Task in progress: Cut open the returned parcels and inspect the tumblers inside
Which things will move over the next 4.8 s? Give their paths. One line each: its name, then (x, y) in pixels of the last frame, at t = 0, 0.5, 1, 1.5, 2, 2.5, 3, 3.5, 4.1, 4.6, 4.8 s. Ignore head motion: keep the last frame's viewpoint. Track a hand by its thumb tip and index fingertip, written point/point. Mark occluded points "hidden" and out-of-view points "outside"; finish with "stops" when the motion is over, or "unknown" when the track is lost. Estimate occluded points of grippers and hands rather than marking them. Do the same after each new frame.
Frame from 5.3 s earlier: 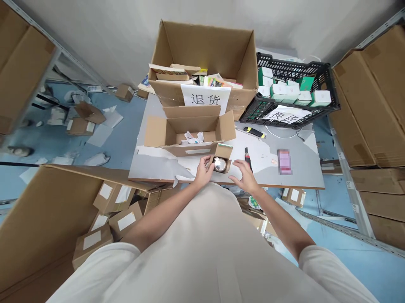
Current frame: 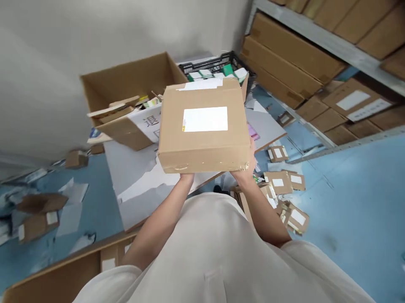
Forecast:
open cardboard shipping box: hidden (280, 195) (268, 212) (258, 210) (258, 210) (258, 210) (258, 210) hidden hidden hidden hidden
crumpled white packing paper: (230, 132) (230, 132) (230, 132) (230, 132) (226, 134) (260, 159) (262, 170) hidden hidden hidden hidden

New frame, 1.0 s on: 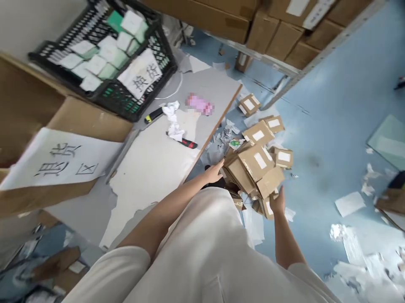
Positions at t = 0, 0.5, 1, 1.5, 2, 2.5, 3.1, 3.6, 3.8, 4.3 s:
open cardboard shipping box: (253, 169) (245, 172) (245, 172) (245, 172) (245, 172) hidden hidden hidden hidden hidden
crumpled white packing paper: (173, 120) (173, 120) (171, 122) (219, 135) (223, 149) hidden hidden hidden hidden hidden
small taped cardboard parcel: outside outside outside outside outside outside outside outside outside (183, 298)
left hand: (220, 175)/(224, 159) (172, 172)/(168, 166) (177, 135)/(175, 127) (211, 138)/(210, 136) (221, 147)/(218, 142) (131, 261)/(130, 256) outside (195, 300)/(197, 293) (196, 293)/(200, 292) (195, 293)/(197, 297)

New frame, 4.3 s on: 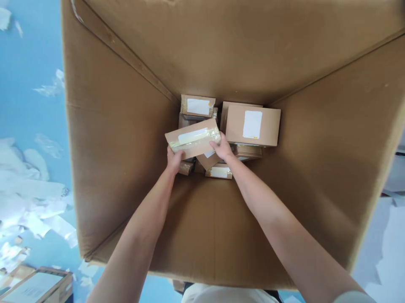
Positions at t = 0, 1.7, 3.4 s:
small taped cardboard parcel: (193, 139) outside outside
large taped cardboard parcel: (252, 125) (252, 125) (280, 197)
right hand: (210, 142)/(217, 131) outside unknown

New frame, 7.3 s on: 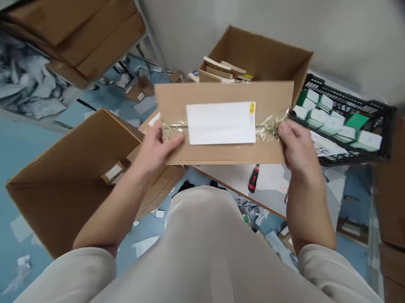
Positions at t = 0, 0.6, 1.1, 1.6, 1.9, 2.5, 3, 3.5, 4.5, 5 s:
flat oblong taped cardboard parcel: (223, 123) (236, 156) stops
left hand: (183, 139)/(180, 122) (221, 149)/(219, 140) (213, 167)/(207, 149) (215, 162)/(214, 156) (217, 152)/(215, 150) (216, 146)/(215, 149) (212, 165)/(213, 158) (218, 145)/(212, 153) (212, 160)/(213, 156) (219, 141)/(216, 149)

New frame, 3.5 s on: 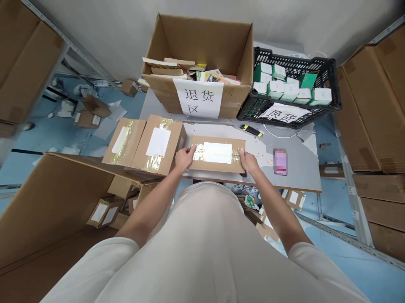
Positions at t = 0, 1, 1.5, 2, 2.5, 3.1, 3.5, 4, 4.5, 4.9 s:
red and black utility knife: (243, 169) (243, 169) (243, 169) (243, 169) (243, 169) (243, 169) (244, 159) (211, 142) (205, 142) (208, 145)
left hand: (195, 147)/(192, 156) (195, 163)/(195, 159) (195, 142)/(195, 151) (189, 161)/(190, 153) (196, 162)/(194, 159) (197, 146)/(193, 152) (198, 150)/(186, 143) (210, 165)/(210, 155) stops
right hand: (239, 149)/(240, 158) (237, 166)/(237, 163) (237, 147)/(237, 155) (240, 164)/(240, 157) (237, 163)/(237, 160) (240, 145)/(239, 153) (239, 168)/(244, 159) (226, 151)/(213, 142) (221, 147)/(203, 145) (220, 148)/(205, 147)

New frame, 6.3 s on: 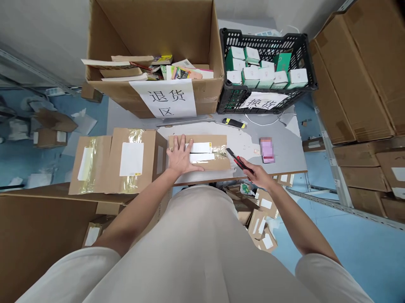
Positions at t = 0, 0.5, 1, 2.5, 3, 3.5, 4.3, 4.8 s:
red and black utility knife: (240, 162) (244, 164) (241, 167) (231, 151) (235, 168) (236, 133) (246, 151) (244, 152)
flat oblong taped cardboard parcel: (199, 152) hidden hidden (203, 146) (205, 146) (203, 150) stops
right hand: (245, 171)/(240, 158) (246, 171)/(244, 159) (245, 175)/(241, 162) (230, 153)/(230, 150) (236, 167)/(234, 166) (234, 133)/(232, 131) (245, 158)/(244, 145) (247, 159)/(242, 146)

